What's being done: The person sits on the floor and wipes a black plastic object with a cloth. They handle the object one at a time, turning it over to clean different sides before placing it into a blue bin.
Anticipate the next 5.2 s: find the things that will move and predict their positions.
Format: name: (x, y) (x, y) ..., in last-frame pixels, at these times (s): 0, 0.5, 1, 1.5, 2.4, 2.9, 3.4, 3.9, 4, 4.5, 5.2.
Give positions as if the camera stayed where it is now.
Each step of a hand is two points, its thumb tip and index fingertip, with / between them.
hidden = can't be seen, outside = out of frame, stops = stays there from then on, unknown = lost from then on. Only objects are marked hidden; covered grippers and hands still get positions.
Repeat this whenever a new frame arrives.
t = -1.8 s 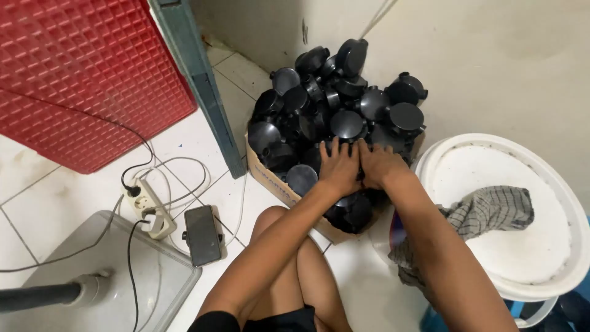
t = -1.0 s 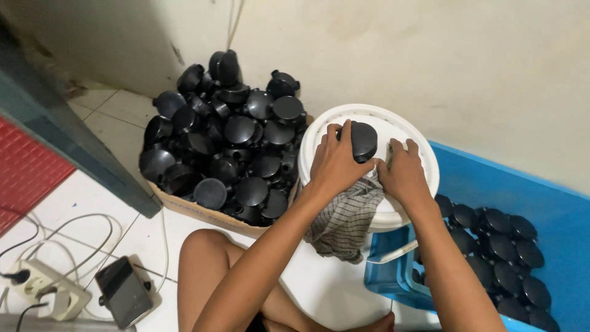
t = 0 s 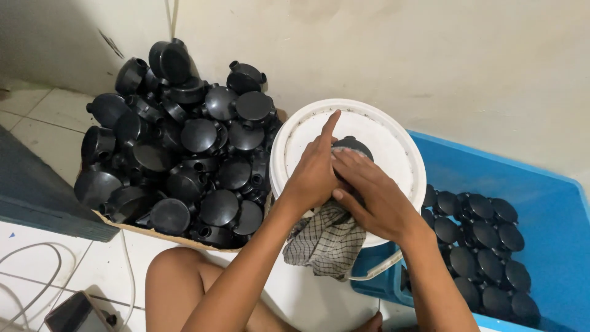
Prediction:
left hand: (349, 176)/(333, 115) (354, 182)/(336, 115) (350, 174)/(337, 117) (353, 177)/(339, 115) (346, 174)/(335, 121) (353, 182)/(334, 117) (351, 182)/(333, 122) (355, 187)/(331, 119) stops
right hand: (332, 192)/(326, 158) (348, 182)/(331, 159) (339, 177)/(327, 157) (332, 166)/(325, 150) (339, 185)/(328, 168) (344, 180)/(334, 167) (339, 184)/(328, 168) (334, 175)/(326, 159) (338, 155)/(334, 147) (350, 155)/(346, 139) (350, 186)/(347, 166)

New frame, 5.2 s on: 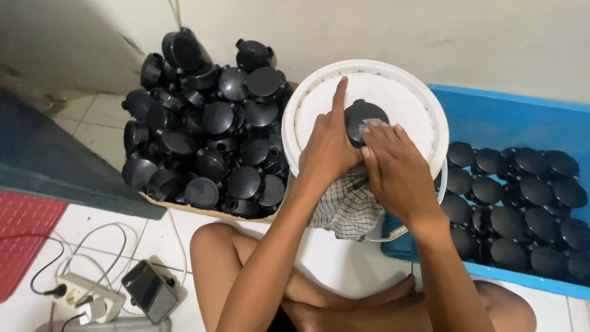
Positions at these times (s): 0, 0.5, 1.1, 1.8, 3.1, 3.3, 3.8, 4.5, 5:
grey checkered cloth: (347, 203) (346, 202) (350, 200) (355, 192) (346, 204) (351, 200) (349, 200) (357, 187) (356, 194)
left hand: (369, 150)/(340, 82) (361, 146)/(340, 82) (374, 147)/(345, 85) (375, 153)/(349, 106) (364, 144)/(352, 100) (368, 145)/(354, 101) (360, 144)/(346, 106) (370, 151)/(364, 101) (365, 148)/(367, 106)
right hand: (361, 148)/(358, 129) (355, 156)/(346, 140) (356, 115)/(353, 106) (399, 108)/(377, 132) (361, 136)/(376, 132) (374, 101)/(382, 102) (366, 110)/(377, 104) (403, 98)/(398, 93) (390, 124)/(384, 116)

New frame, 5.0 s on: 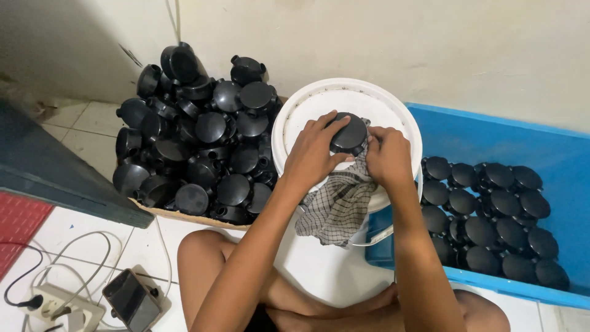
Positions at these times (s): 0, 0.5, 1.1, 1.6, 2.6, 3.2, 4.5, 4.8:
right hand: (370, 136)/(365, 130) (373, 145)/(367, 136) (371, 150)/(363, 137) (367, 149)/(361, 138) (370, 151)/(362, 143) (370, 149)/(360, 149) (366, 152)/(361, 139) (371, 152)/(368, 142)

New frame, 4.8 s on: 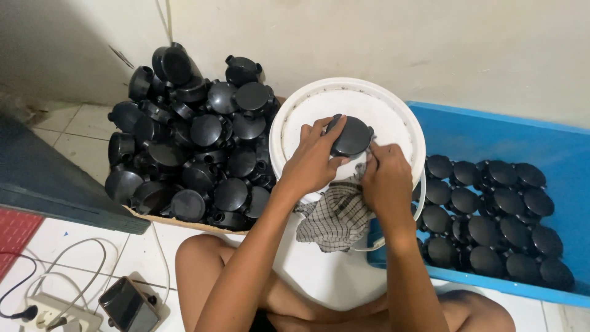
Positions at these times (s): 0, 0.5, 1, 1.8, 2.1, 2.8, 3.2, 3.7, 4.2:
left hand: (346, 163)/(343, 120) (345, 157)/(339, 118) (346, 156)/(337, 117) (354, 155)/(338, 122) (347, 155)/(336, 124) (339, 150)/(338, 130) (346, 153)/(339, 129) (334, 158)/(323, 122) (331, 157)/(318, 118)
right hand: (373, 156)/(370, 145) (377, 145)/(369, 132) (375, 150)/(369, 138) (373, 134)/(366, 121) (365, 161)/(361, 148) (376, 146)/(373, 132) (370, 137)/(362, 125) (326, 171)/(339, 144) (319, 158)/(327, 131)

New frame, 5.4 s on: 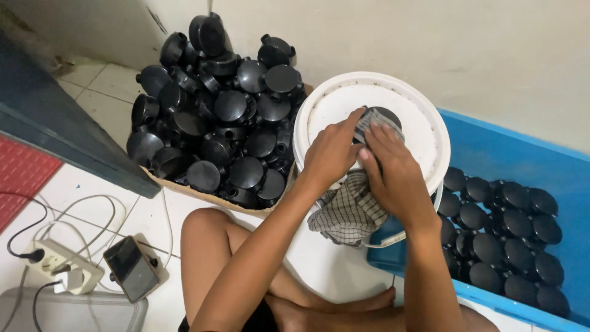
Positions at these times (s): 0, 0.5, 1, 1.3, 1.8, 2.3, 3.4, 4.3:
round black plastic lidded box: (380, 127) (378, 122) (376, 123) (370, 120) (371, 119) (364, 117) (371, 123) (371, 126)
grey checkered cloth: (350, 205) (363, 195) (356, 202) stops
left hand: (360, 149)/(359, 110) (371, 117)/(362, 142) (391, 152)/(365, 100) (369, 152)/(351, 101) (360, 145)/(350, 106) (366, 144)/(350, 109) (370, 157)/(354, 113) (373, 156)/(354, 115)
right hand: (359, 154)/(364, 132) (408, 135)/(400, 112) (398, 146)/(379, 120) (364, 146)/(350, 126) (345, 142)/(343, 123) (349, 131)/(354, 110) (363, 164)/(366, 138) (366, 165)/(374, 136)

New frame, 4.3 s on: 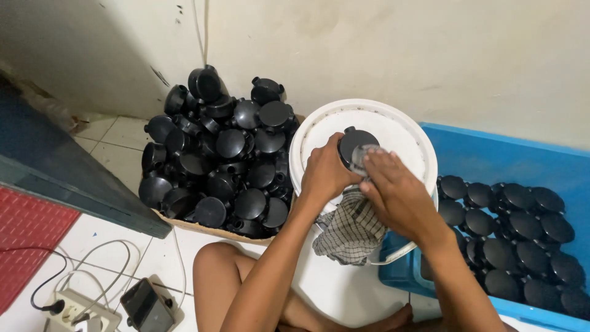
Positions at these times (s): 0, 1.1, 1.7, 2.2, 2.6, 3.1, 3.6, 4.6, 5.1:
left hand: (362, 177)/(341, 141) (373, 186)/(359, 133) (329, 156)/(337, 124) (343, 158)/(335, 132) (341, 158)/(336, 133) (343, 165)/(331, 140) (349, 159)/(335, 142) (351, 163)/(321, 156) (360, 179)/(346, 144)
right hand: (357, 186)/(361, 158) (353, 160)/(379, 119) (366, 171)/(369, 126) (367, 168)/(374, 127) (364, 171)/(374, 125) (364, 175)/(377, 123) (364, 167)/(386, 129) (375, 184)/(359, 134) (377, 178)/(363, 134)

